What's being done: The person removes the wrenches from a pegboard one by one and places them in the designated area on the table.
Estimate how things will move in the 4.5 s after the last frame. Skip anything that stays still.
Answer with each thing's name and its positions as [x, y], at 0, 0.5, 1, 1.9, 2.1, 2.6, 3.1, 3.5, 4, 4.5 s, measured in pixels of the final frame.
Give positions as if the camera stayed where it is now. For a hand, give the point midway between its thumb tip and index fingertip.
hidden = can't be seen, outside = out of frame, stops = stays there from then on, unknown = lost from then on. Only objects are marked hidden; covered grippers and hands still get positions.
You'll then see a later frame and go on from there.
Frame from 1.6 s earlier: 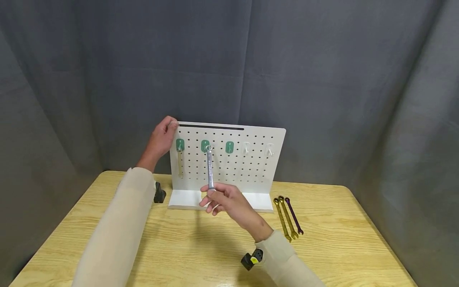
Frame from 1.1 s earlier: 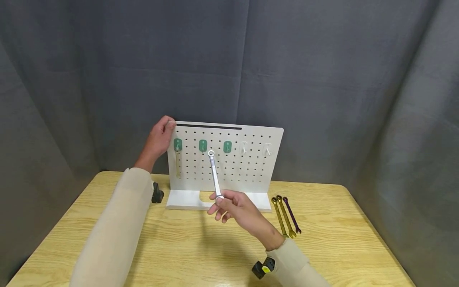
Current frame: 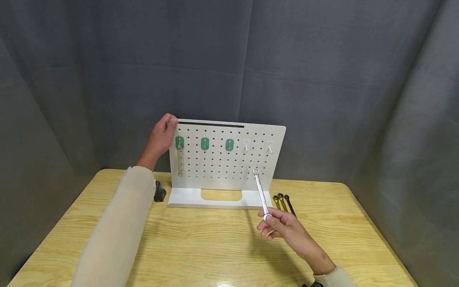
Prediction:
large silver wrench: [262, 196] [288, 200] [304, 203] [302, 210] stops
right hand: [261, 211] [285, 212] [303, 211] [302, 217] [304, 217] [304, 216] [303, 217] [295, 214] [256, 208] unknown

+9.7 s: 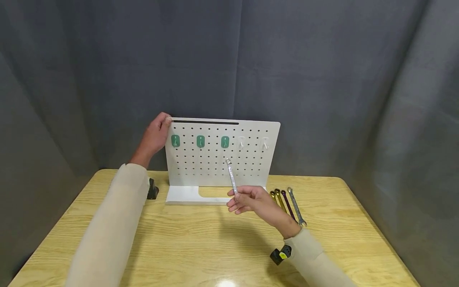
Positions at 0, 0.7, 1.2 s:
small silver wrench: [232, 178] [270, 193] [301, 197]
right hand: [232, 193] [269, 201] [297, 202]

